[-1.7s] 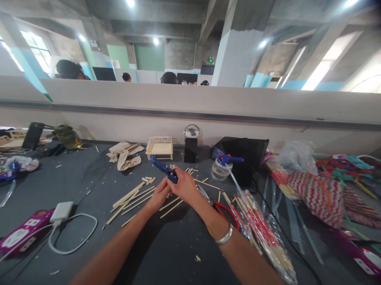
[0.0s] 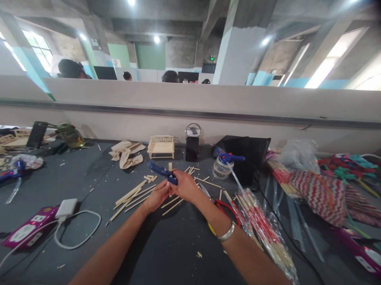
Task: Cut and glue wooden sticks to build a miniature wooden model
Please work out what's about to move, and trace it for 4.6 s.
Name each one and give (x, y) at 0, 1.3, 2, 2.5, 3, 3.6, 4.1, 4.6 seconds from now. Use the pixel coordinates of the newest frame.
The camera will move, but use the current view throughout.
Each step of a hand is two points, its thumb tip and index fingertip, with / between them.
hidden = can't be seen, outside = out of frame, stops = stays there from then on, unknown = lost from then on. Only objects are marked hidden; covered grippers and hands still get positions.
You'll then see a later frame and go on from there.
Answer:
blue hand cutter: (164, 173) (178, 173) (166, 172) (164, 173) (175, 173) (192, 187) (195, 195) (193, 201)
bunch of wooden sticks: (170, 179) hidden (166, 180) (167, 181) (170, 181) (173, 179) (177, 197) (179, 197)
right hand: (172, 182)/(168, 177) (176, 183)/(173, 177) (167, 180)/(164, 176) (169, 181)/(164, 177) (171, 180)/(169, 173) (190, 196)/(190, 191) (194, 208)/(192, 197) (194, 215)/(191, 201)

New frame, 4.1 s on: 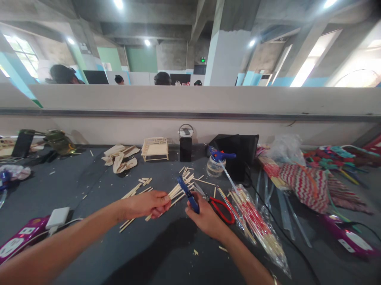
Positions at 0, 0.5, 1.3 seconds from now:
blue hand cutter: (189, 195) (188, 200) (190, 204)
left hand: (174, 197)/(167, 209) (175, 202)/(165, 214) (179, 204)/(166, 217)
right hand: (188, 207)/(187, 197) (188, 215)/(186, 201) (189, 214)/(186, 207)

